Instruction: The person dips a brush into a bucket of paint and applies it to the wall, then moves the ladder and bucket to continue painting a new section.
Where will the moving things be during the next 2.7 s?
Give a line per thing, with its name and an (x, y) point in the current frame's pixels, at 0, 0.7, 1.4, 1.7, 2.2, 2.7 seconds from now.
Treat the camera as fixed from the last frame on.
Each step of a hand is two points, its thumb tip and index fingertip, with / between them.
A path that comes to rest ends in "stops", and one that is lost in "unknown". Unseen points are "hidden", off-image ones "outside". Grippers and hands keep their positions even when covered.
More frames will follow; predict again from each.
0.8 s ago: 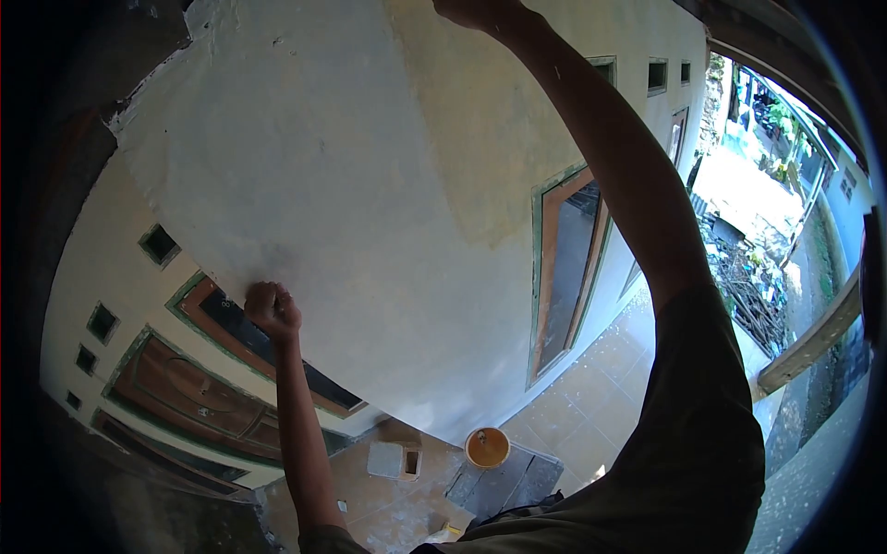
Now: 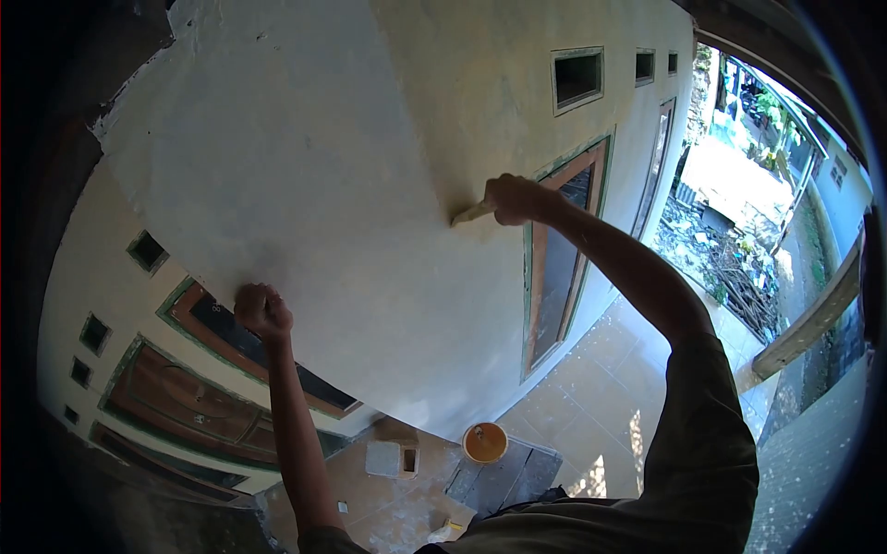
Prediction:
wide paint brush: (471, 213) (461, 147) (446, 66) (475, 164) (465, 162) (454, 160)
right hand: (503, 217)/(492, 205) (454, 8)/outside (476, 101)/(467, 85) (507, 186)/(505, 183) outside (481, 197)/(476, 187)

